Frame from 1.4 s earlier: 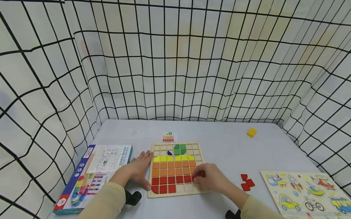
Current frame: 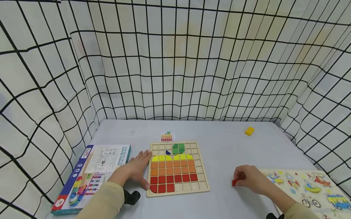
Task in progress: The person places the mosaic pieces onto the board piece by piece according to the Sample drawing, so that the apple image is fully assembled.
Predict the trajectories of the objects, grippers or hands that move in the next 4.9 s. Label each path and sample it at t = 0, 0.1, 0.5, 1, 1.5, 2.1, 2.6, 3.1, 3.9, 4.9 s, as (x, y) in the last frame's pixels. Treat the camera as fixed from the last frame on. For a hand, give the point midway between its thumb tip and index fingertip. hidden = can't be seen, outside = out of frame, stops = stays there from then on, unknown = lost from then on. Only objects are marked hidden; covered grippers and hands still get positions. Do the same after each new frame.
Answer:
red square tile: (234, 182) (227, 180) (193, 182) (179, 187) stops
red square tile: (248, 181) (248, 181) (248, 181) (248, 181) (248, 181) (248, 181) (248, 180) (247, 181) (220, 179) (187, 186)
right hand: (227, 182) (220, 180) (187, 179) (173, 184) (172, 184) (212, 170) (239, 177) (239, 181) (213, 178) (180, 183)

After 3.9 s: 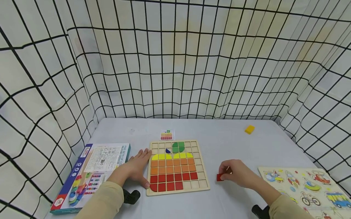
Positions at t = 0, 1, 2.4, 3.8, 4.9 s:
red square tile: (220, 178) (187, 185) stops
red quarter-circle tile: (242, 174) (242, 174) hidden (199, 182) (195, 183)
right hand: (213, 177) (180, 182) (234, 171) (193, 178) (191, 183)

